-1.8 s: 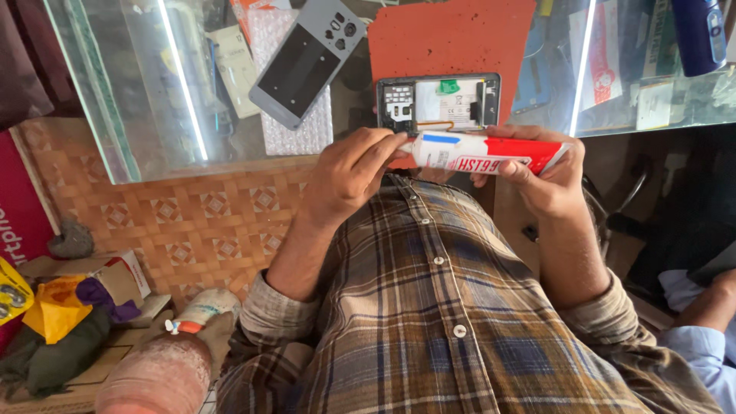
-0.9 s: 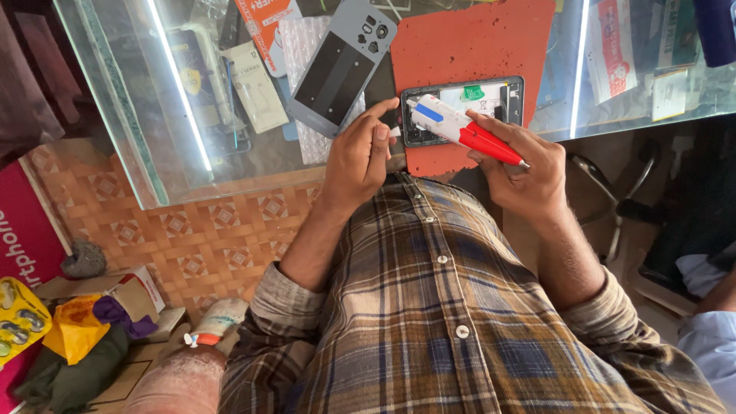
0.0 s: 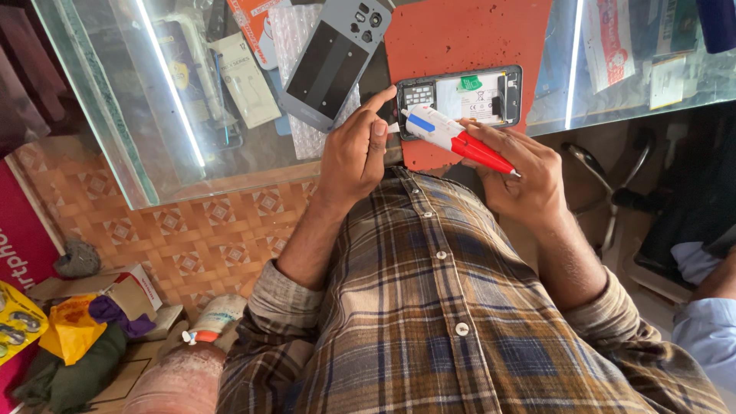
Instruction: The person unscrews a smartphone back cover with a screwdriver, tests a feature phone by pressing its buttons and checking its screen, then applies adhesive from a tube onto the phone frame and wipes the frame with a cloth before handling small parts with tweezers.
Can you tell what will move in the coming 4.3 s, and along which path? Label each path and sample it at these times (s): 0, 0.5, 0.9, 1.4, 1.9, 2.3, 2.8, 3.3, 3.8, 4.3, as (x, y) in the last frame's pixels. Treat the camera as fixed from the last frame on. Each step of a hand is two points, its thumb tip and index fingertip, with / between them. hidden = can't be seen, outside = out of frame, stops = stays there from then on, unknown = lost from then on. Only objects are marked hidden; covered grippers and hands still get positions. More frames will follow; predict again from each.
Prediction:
red and white adhesive tube: (458, 139) (457, 162) (467, 172) (489, 170) (519, 168) (536, 169) (565, 165) (565, 145) (563, 115) (564, 114)
left hand: (382, 118)/(381, 127) (380, 118)/(391, 98) (377, 117)/(390, 87) (375, 117)/(388, 95) (372, 117)/(386, 104) (368, 118)/(381, 114) (367, 116)/(373, 130) (367, 118)/(376, 125) (371, 118)/(384, 106) (371, 115)/(379, 117)
right hand: (471, 157)/(472, 126) (483, 182)/(474, 148) (486, 190)/(483, 157) (503, 186)/(503, 157) (540, 188)/(536, 155) (555, 192)/(554, 158) (581, 192)/(583, 154) (585, 179)/(584, 134) (577, 140)/(583, 104) (558, 126)/(575, 104)

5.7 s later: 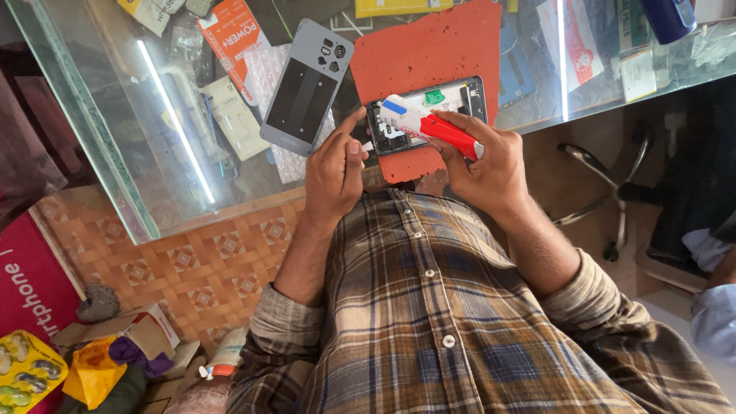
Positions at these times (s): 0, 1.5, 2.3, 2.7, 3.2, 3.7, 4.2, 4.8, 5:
red and white adhesive tube: (429, 124) (463, 118) (489, 112) (502, 110) (526, 107) (535, 134) (568, 148) (415, 184) (418, 192)
small white tube cap: (367, 147) (365, 146) (363, 145) (359, 145) (358, 146) (357, 144) (342, 137) (420, 166) (445, 168)
left hand: (355, 137)/(361, 113) (352, 138)/(354, 153) (348, 138)/(356, 138) (345, 138)/(351, 149) (345, 137)/(348, 153) (343, 138)/(350, 149) (328, 131)/(345, 115) (418, 173)/(422, 177) (442, 196)/(441, 193)
right hand: (435, 142)/(440, 115) (469, 130)/(472, 107) (494, 123)/(498, 102) (507, 119)/(513, 100) (530, 117)/(539, 97) (540, 145)/(546, 126) (568, 158)/(581, 135) (445, 257)/(449, 198) (453, 205)/(455, 184)

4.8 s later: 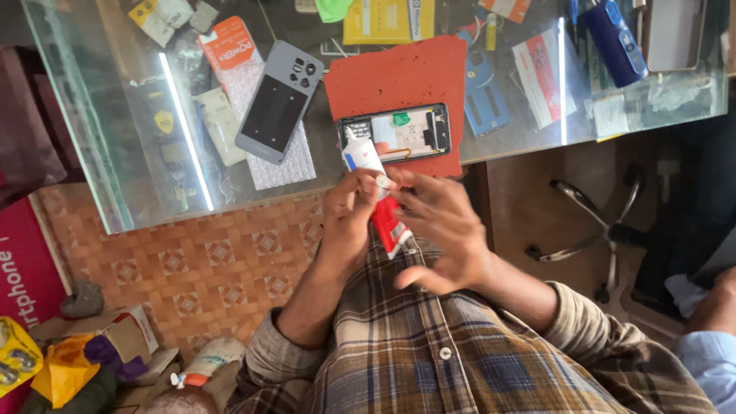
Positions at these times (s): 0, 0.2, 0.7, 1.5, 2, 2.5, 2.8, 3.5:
red and white adhesive tube: (377, 198) (379, 206) (381, 231) (385, 240) (384, 237) (383, 238) (369, 239) (417, 195)
small white tube cap: (383, 182) (407, 185) (467, 193) (434, 232) (433, 231) (428, 233) (430, 213) (435, 161)
left hand: (379, 187)/(385, 192) (401, 211)/(402, 209) (414, 234)/(387, 206) (405, 237)/(393, 218) (406, 237)/(392, 215) (406, 235)/(388, 219) (408, 226)/(386, 226) (431, 218)/(420, 169)
right hand: (397, 270)/(400, 211) (409, 220)/(409, 200) (469, 192)/(463, 186) (440, 233)/(439, 224) (438, 231)/(438, 223) (426, 232)/(426, 223) (411, 230)/(422, 227) (453, 199)/(435, 184)

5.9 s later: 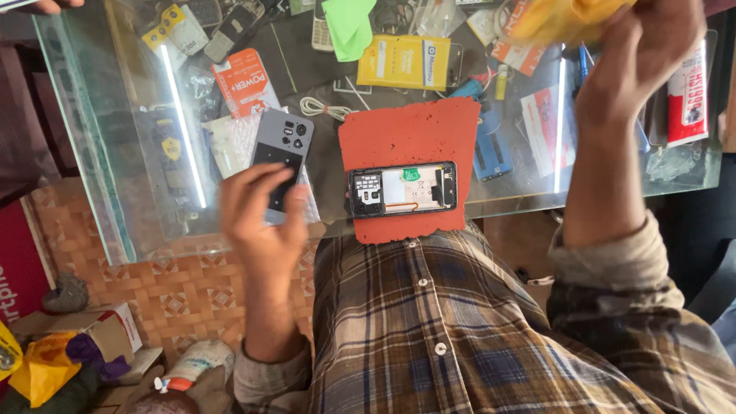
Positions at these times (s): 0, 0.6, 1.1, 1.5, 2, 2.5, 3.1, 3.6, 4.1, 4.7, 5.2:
yellow cleaning cloth: (563, 17) (422, 202) (388, 199) (363, 221) (458, 209) (490, 218) (480, 235) (486, 209) (473, 249) (445, 258) (438, 252)
left hand: (310, 182)/(286, 168) (424, 192)/(422, 184) (359, 170)/(365, 162) (355, 229)/(344, 209) (429, 204)/(428, 196) (470, 209)/(468, 201) (470, 216)/(472, 219) (463, 213)/(460, 208) (440, 246)/(449, 249) (415, 254)/(420, 256) (416, 253)/(423, 255)
right hand: (628, 4)/outside (470, 187)/(463, 129) (413, 184)/(427, 169) (363, 227)/(367, 206) (460, 213)/(455, 198) (489, 209)/(488, 196) (495, 213)/(491, 206) (472, 209)/(480, 203) (453, 253)/(455, 240) (435, 268)/(424, 247) (436, 272)/(433, 264)

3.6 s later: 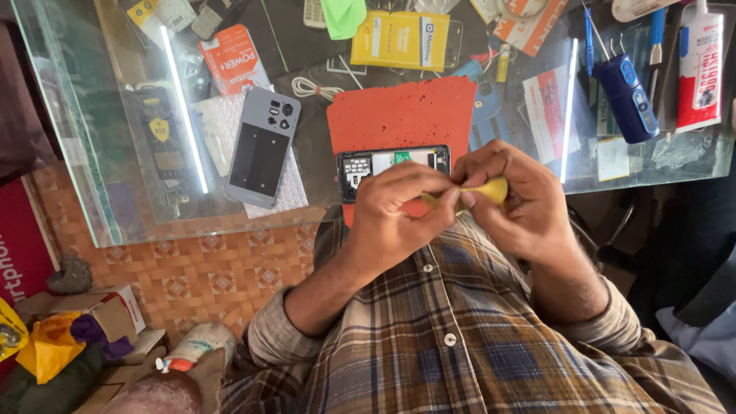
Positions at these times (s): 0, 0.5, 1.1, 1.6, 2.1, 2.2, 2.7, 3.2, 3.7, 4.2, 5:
yellow cleaning cloth: (477, 194) (465, 237) (436, 246) (429, 239) (439, 250) (439, 244) (508, 190) (543, 185) (509, 188) (449, 174) (448, 172)
opened smartphone with exposed battery: (393, 174) (393, 174) (393, 174) (393, 174) (393, 174) (393, 174) (393, 174) (455, 147) (478, 140) stops
red work mat: (399, 152) (399, 152) (399, 152) (399, 152) (399, 152) (399, 152) (399, 152) (461, 128) (483, 124) stops
left hand: (453, 199)/(450, 193) (431, 233)/(440, 236) (406, 241)/(412, 243) (407, 240)/(415, 243) (398, 239)/(404, 242) (389, 227)/(381, 219) (374, 239)/(318, 159) (426, 212)/(383, 138) (443, 180)/(397, 119) (430, 177)/(398, 126) (431, 175)/(401, 124)
right hand: (463, 194)/(471, 189) (443, 241)/(445, 227) (426, 255)/(414, 234) (426, 259)/(422, 252) (418, 247)/(422, 240) (422, 235)/(430, 229) (493, 175)/(498, 175) (541, 144)/(545, 147) (492, 176)/(495, 170) (441, 171)/(444, 168) (441, 168)/(446, 165)

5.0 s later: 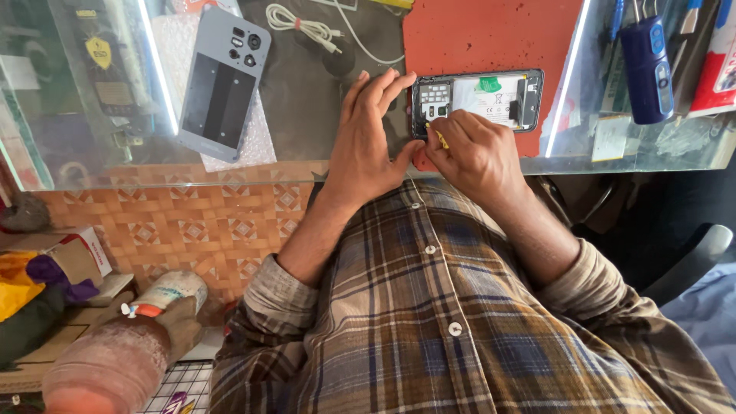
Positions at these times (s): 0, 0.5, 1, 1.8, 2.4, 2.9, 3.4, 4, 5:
yellow cleaning cloth: (439, 138) (437, 139) (437, 138) (432, 131) (443, 134) (452, 137) (452, 137) (521, 142) (470, 132)
grey smartphone back cover: (224, 84) (224, 84) (224, 84) (224, 84) (224, 84) (224, 84) (224, 84) (212, 77) (430, 120)
left hand: (420, 140)/(392, 76) (420, 138)/(394, 77) (422, 139)/(394, 76) (420, 139)/(396, 76) (422, 139)/(395, 76) (426, 139)/(395, 77) (423, 140)/(395, 76) (261, 88)/(168, 40) (412, 145)/(418, 119)
right hand: (432, 132)/(437, 130) (431, 135)/(438, 135) (431, 134)/(439, 135) (434, 132)/(442, 135) (433, 131)/(442, 134) (445, 130)/(452, 132) (445, 130)/(452, 131) (496, 124)/(504, 122) (455, 111)/(470, 107)

